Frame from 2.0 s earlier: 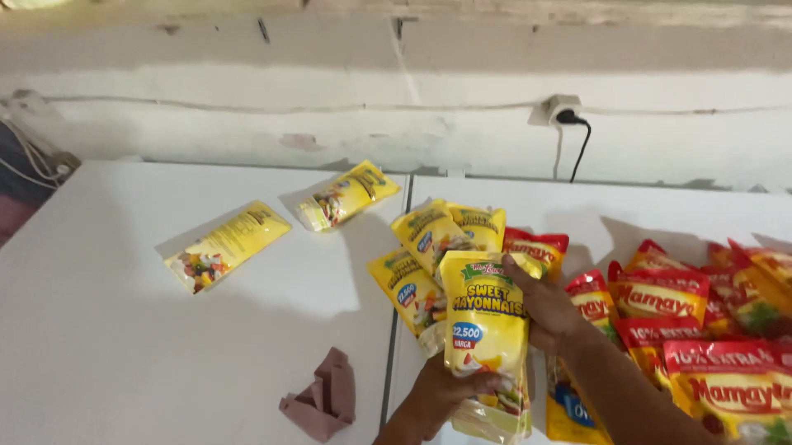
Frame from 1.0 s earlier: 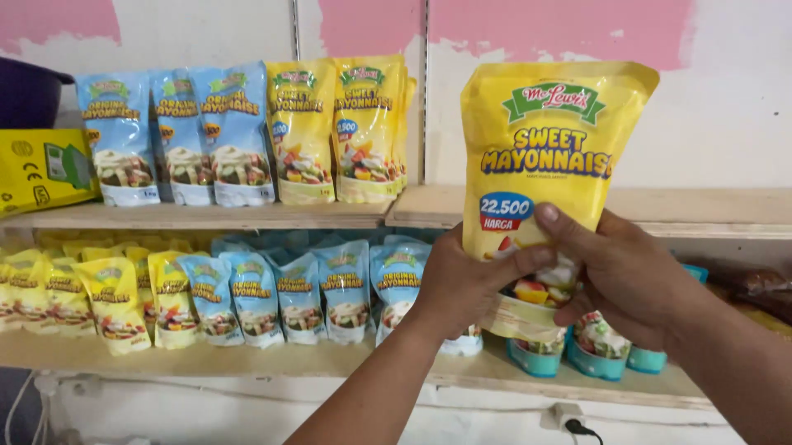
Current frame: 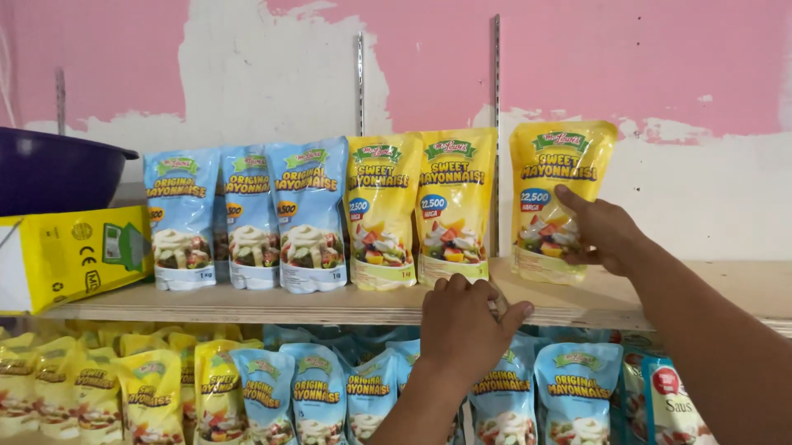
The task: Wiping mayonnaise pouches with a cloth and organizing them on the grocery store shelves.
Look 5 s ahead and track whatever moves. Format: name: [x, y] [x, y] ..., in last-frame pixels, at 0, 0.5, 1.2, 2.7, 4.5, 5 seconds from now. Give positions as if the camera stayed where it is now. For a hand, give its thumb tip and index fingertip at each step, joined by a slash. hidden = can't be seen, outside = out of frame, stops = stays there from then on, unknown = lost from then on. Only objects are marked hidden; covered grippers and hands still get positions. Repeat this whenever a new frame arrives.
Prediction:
yellow sweet mayonnaise pouch: [557, 200] [543, 198] [522, 197] [520, 195] [520, 195] hidden
right hand: [553, 192]/[555, 211] [533, 237]/[543, 238] [528, 219]/[526, 221] [527, 257]/[560, 245] unknown

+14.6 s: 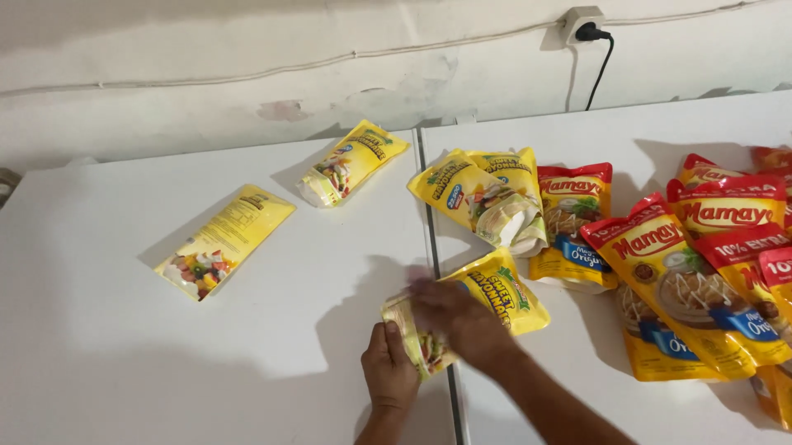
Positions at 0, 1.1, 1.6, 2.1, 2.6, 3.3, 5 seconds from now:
yellow sweet mayonnaise pouch: [468, 309] [466, 309] [475, 311] [469, 317] [471, 328] [459, 335] [556, 277]
mauve wiping cloth: [428, 294] [537, 282] [555, 279] [422, 341] [423, 323] [577, 315] hidden
left hand: [392, 324]/[402, 337] [399, 315]/[405, 329] [437, 364]/[415, 334] [403, 329]/[402, 345] [415, 346]/[409, 351] [403, 340]/[411, 346] unknown
right hand: [444, 319]/[422, 299] [545, 315]/[536, 281] [544, 286]/[544, 281] [454, 349]/[439, 317] [440, 358]/[422, 336] [550, 349]/[547, 310] [572, 225]/[545, 243]

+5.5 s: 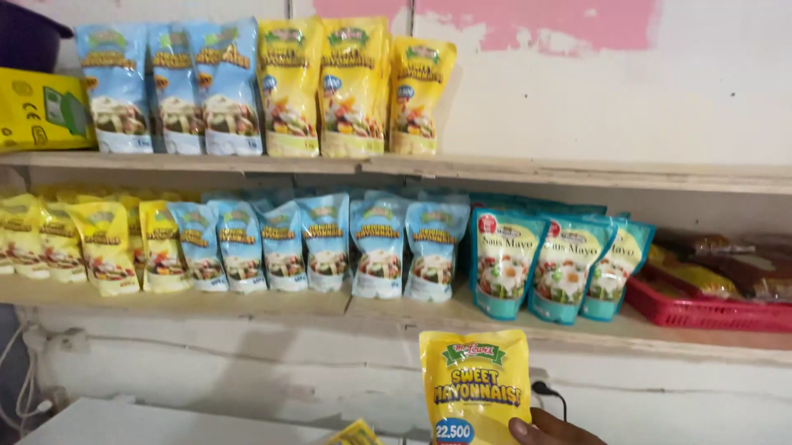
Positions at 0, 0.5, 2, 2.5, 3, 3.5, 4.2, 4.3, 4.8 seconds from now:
yellow sweet mayonnaise pouch: [478, 408] [462, 249] [414, 77] [417, 87] [413, 88] [399, 84] [399, 86] stops
right hand: [509, 407]/[505, 404] [488, 241]/[482, 251] [405, 132]/[440, 125] [417, 129]/[425, 127] [416, 124]/[423, 125] [406, 116]/[412, 116] [402, 140]/[416, 135] [405, 139]/[419, 136] [409, 141]/[429, 136]

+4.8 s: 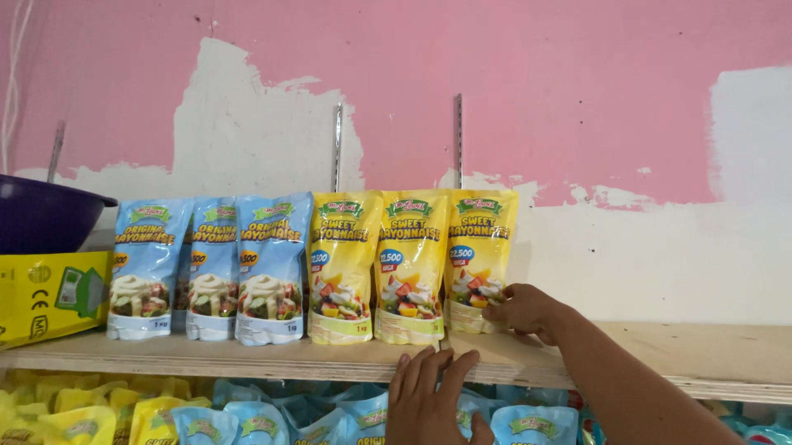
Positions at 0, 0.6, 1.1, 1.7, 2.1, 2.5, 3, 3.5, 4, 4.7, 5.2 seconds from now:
left hand: [472, 419]/[468, 356] [477, 416]/[471, 346] [485, 421]/[472, 347] outside outside outside outside outside unknown
right hand: [482, 312]/[498, 302] [514, 341]/[531, 321] [555, 371]/[572, 328] outside unknown

